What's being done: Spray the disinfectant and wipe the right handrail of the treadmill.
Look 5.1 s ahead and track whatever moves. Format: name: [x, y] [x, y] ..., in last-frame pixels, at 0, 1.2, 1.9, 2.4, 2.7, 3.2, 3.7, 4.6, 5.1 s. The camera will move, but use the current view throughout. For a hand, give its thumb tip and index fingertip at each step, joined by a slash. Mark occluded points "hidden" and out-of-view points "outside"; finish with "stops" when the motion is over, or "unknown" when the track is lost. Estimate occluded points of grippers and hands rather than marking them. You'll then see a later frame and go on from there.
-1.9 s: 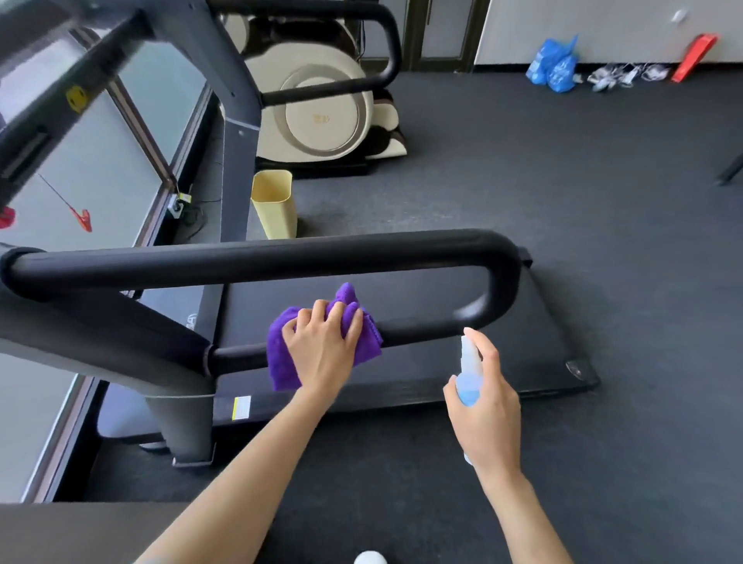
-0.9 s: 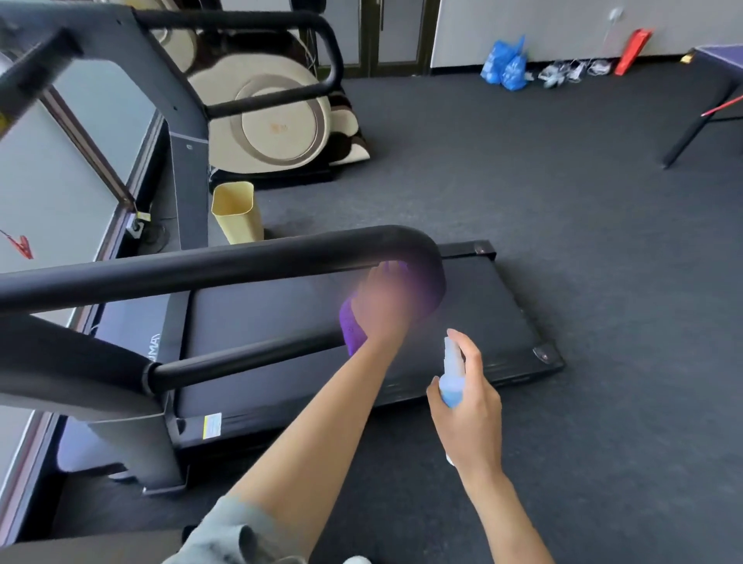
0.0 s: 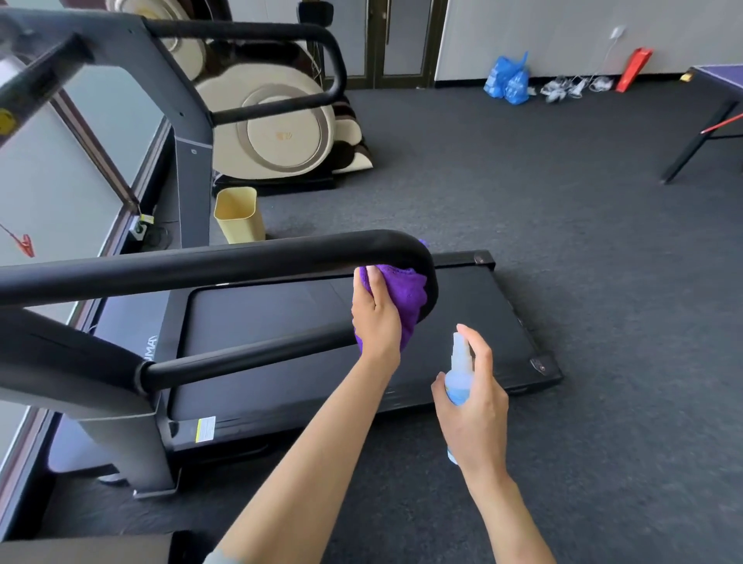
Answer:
purple cloth: [395, 300] [120, 302] [122, 301] [264, 277] [228, 290] [380, 276] [377, 294] [221, 434] [210, 377]
small spray bottle: [459, 387] [361, 378] [344, 359] [396, 348] [454, 346] [475, 317] [485, 329] [349, 369] [366, 354]
left hand: [369, 267]/[386, 268] [40, 274]/[66, 292] [39, 259]/[81, 281] [200, 246]/[238, 245] [159, 255]/[195, 262] [371, 228]/[347, 247] [361, 249]/[345, 266] [147, 429]/[183, 417] [143, 365]/[178, 367]
right hand: [441, 378]/[460, 330] [341, 370]/[342, 323] [327, 353]/[328, 300] [377, 345]/[375, 293] [432, 348]/[427, 299] [446, 319]/[457, 264] [455, 330]/[464, 276] [326, 371]/[316, 320] [345, 362]/[334, 310]

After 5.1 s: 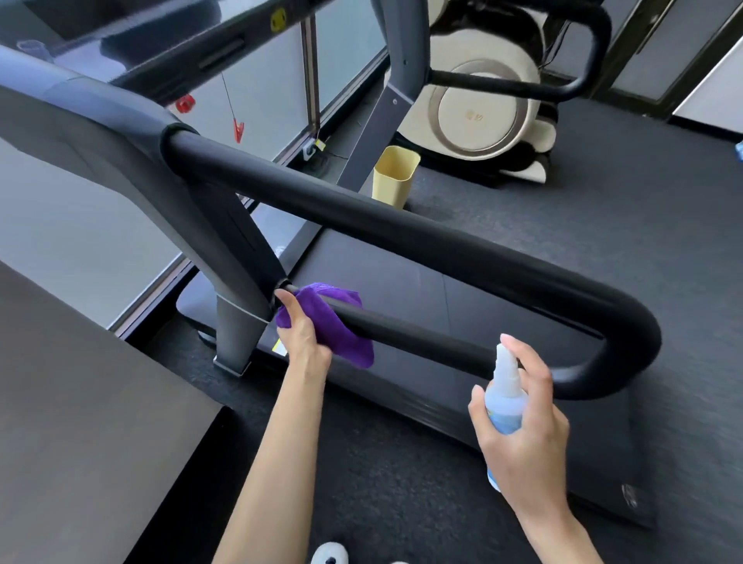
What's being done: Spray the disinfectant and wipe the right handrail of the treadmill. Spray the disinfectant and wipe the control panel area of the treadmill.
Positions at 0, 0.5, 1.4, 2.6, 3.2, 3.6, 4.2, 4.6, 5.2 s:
purple cloth: [326, 322] [395, 348] [454, 373] [562, 394] [634, 397] [657, 395] [540, 317] [441, 275] [480, 243]
small spray bottle: [505, 409] [494, 420] [569, 436] [735, 392] [739, 328] [697, 316] [630, 265] [543, 207] [504, 66]
left hand: [284, 282]/[306, 298] [383, 303]/[388, 326] [439, 318]/[438, 336] [538, 346]/[551, 363] [617, 391]/[584, 413] [670, 316]/[611, 380] [554, 216]/[477, 288] [442, 186]/[369, 256] [465, 203]/[435, 198]
right hand: [470, 397]/[497, 345] [461, 406]/[488, 355] [532, 418]/[572, 371] [688, 388]/[732, 343] [694, 333]/[740, 287] [664, 323]/[694, 281] [597, 271]/[628, 216] [516, 219]/[530, 159] [484, 100]/[477, 6]

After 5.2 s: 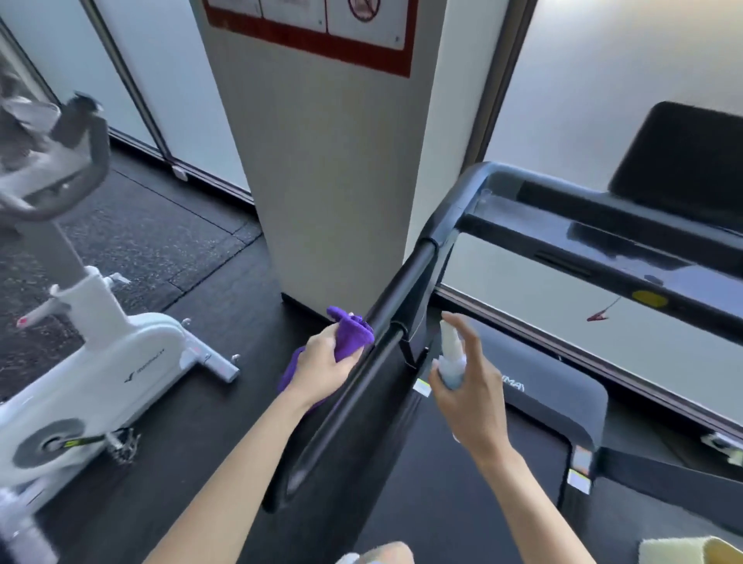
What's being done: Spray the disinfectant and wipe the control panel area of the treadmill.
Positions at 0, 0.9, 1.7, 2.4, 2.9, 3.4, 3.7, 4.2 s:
purple cloth: [333, 344] [346, 344] [366, 324] [386, 302] [384, 301] [408, 270] [365, 327] [294, 432]
small spray bottle: [452, 371] [447, 258] [459, 246] [485, 238] [464, 232] [475, 229] [455, 241] [424, 263]
left hand: [361, 345]/[363, 328] [394, 312]/[370, 300] [400, 312]/[361, 312] [404, 277]/[376, 290] [404, 289]/[380, 285] [437, 248]/[409, 241] [392, 310]/[361, 308] [316, 380]/[285, 406]
right hand: [434, 365]/[440, 317] [431, 267]/[423, 222] [442, 256]/[432, 216] [469, 248]/[462, 209] [449, 240]/[441, 202] [459, 238]/[452, 201] [440, 251]/[431, 211] [408, 274]/[395, 234]

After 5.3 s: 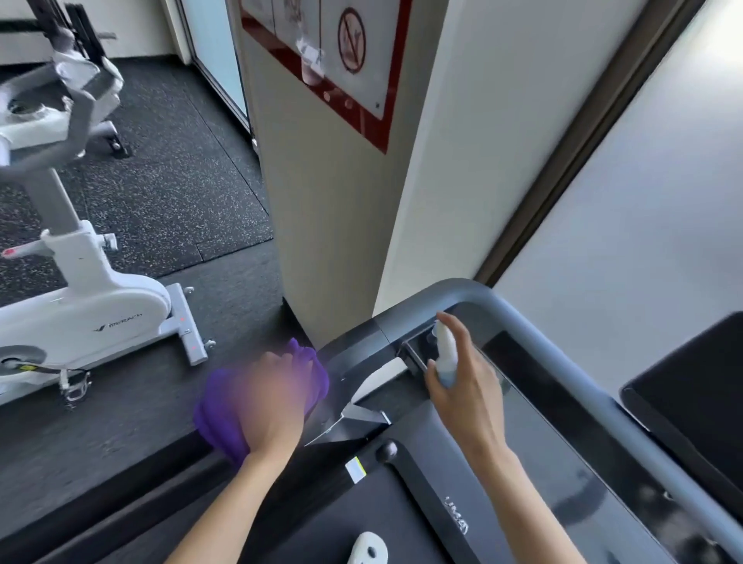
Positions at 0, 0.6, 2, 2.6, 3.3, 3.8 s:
purple cloth: [261, 399] [264, 392] [328, 349] stops
small spray bottle: [447, 367] [437, 355] [481, 326] [533, 341] [505, 370] [452, 329]
left hand: [304, 363]/[285, 379] [317, 370]/[282, 379] [367, 339]/[342, 333] [362, 336]/[340, 335] stops
right hand: [431, 366]/[435, 316] [428, 357]/[429, 311] [475, 328]/[485, 281] [525, 346]/[543, 299] [486, 362]/[524, 322] [441, 327]/[456, 319]

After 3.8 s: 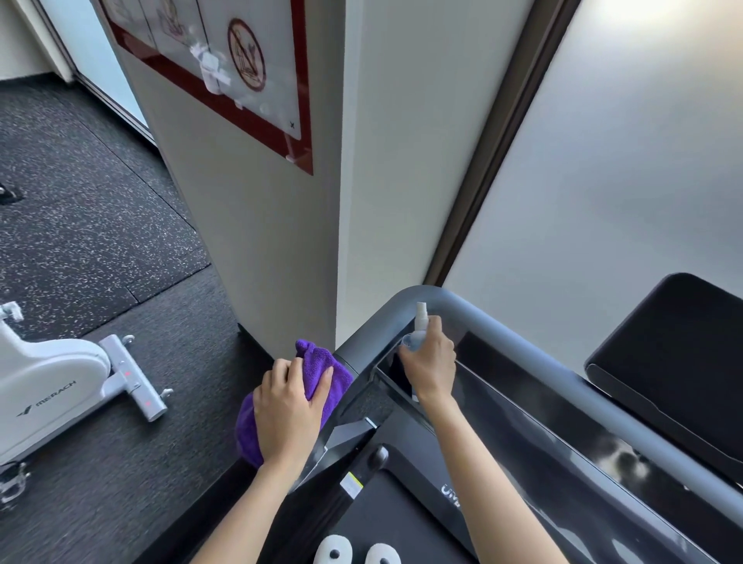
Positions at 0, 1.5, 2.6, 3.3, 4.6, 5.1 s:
purple cloth: [293, 398] [394, 304] [418, 304] [455, 379] [467, 401] [429, 398]
small spray bottle: [419, 343] [497, 352] [552, 384] [565, 386] [566, 377] [531, 359]
clear plastic bottle cap: hidden [479, 346] [529, 369] [539, 368] [539, 361] [503, 352]
left hand: [327, 377]/[304, 380] [430, 288]/[412, 281] [463, 297]/[449, 286] [493, 417]/[491, 402] [514, 417]/[492, 402] [467, 419]/[451, 402]
right hand: [409, 344]/[421, 332] [476, 343]/[491, 337] [521, 367]/[543, 363] [529, 365]/[555, 363] [530, 358]/[555, 354] [495, 350]/[518, 338]

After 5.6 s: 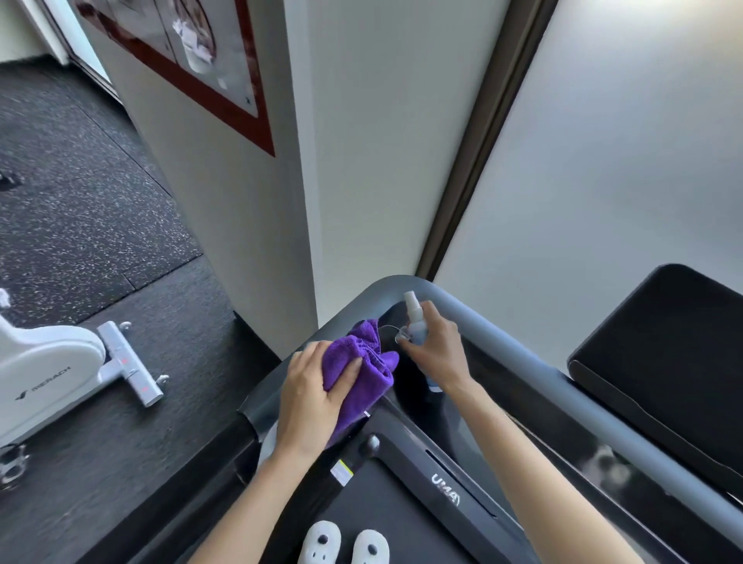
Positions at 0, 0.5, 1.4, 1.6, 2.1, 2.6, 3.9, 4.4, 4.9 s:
purple cloth: [358, 374] [354, 370] [384, 417] [393, 420] [434, 447] [448, 451] [465, 430] [481, 425] [467, 386]
small spray bottle: [420, 335] [421, 335] [584, 507] [609, 535] [696, 546] outside outside outside outside
left hand: [359, 354]/[349, 356] [354, 357]/[346, 359] [389, 404]/[380, 402] [397, 410]/[388, 406] [442, 434]/[426, 429] [456, 438]/[439, 435] [518, 447]/[488, 419] [525, 452]/[498, 415] [506, 387]/[475, 369]
right hand: [401, 337]/[413, 321] [396, 335]/[415, 319] [569, 500]/[597, 445] [584, 523]/[621, 466] [676, 534]/[727, 480] outside outside outside outside

